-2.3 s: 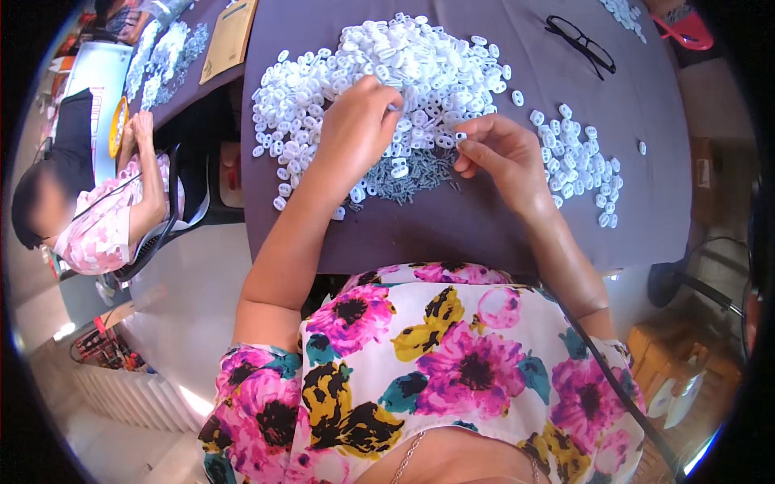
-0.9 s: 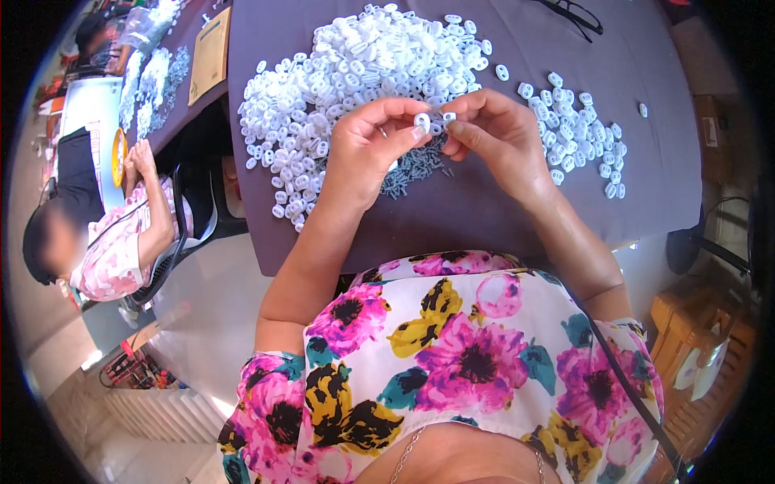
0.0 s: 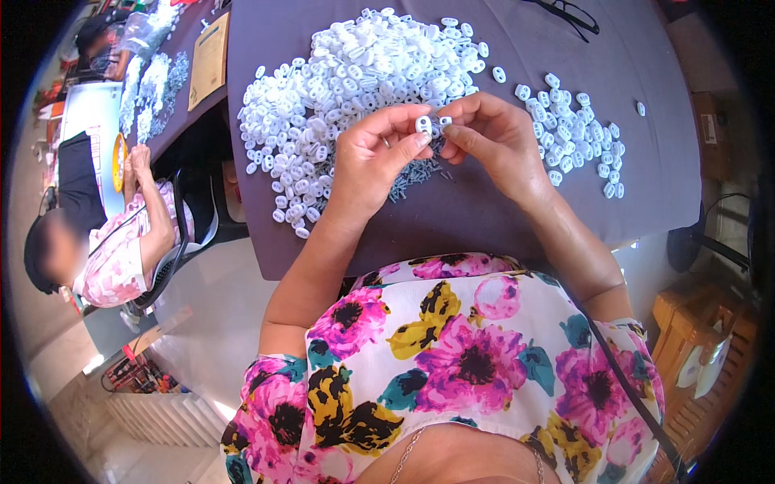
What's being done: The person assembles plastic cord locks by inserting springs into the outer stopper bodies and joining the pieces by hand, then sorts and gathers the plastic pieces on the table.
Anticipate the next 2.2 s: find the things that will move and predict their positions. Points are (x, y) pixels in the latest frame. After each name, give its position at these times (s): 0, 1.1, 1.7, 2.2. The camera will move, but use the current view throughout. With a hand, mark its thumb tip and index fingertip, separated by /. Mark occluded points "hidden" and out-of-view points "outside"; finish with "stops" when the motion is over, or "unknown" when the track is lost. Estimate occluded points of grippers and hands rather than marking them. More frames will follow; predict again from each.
white plastic cord lock body: (444, 122) (442, 130) (434, 140) (443, 160)
white oval cord lock piece: (423, 126) (431, 132) (426, 137) (438, 161)
left hand: (423, 137)/(427, 111) (427, 147)/(433, 118) (423, 151)/(425, 117) (429, 161)/(435, 129)
right hand: (451, 130)/(441, 117) (448, 135)/(442, 125) (442, 153)/(429, 127) (430, 177)/(430, 156)

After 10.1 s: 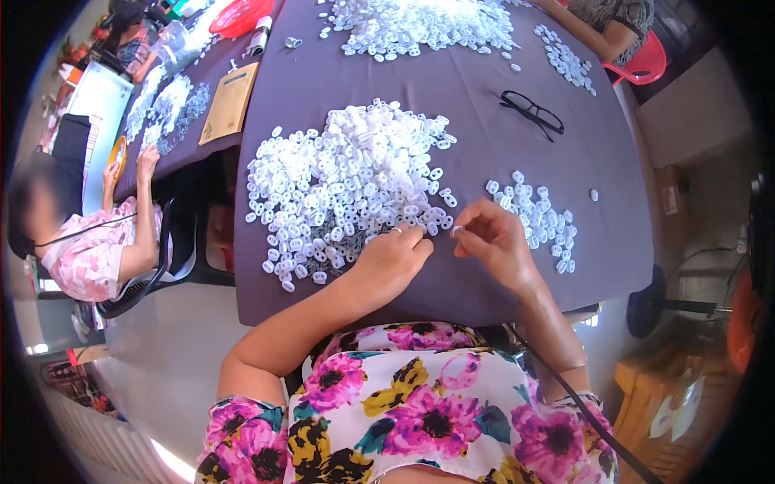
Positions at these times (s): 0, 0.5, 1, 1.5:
white plastic cord lock body: (458, 230) (404, 212) (407, 221) (425, 201)
left hand: (417, 259)/(421, 255) (374, 221)/(383, 212) (381, 224)/(385, 208) (391, 246)/(395, 235)
right hand: (459, 234)/(459, 227) (414, 212)/(403, 197) (414, 221)/(409, 214) (432, 199)/(427, 195)

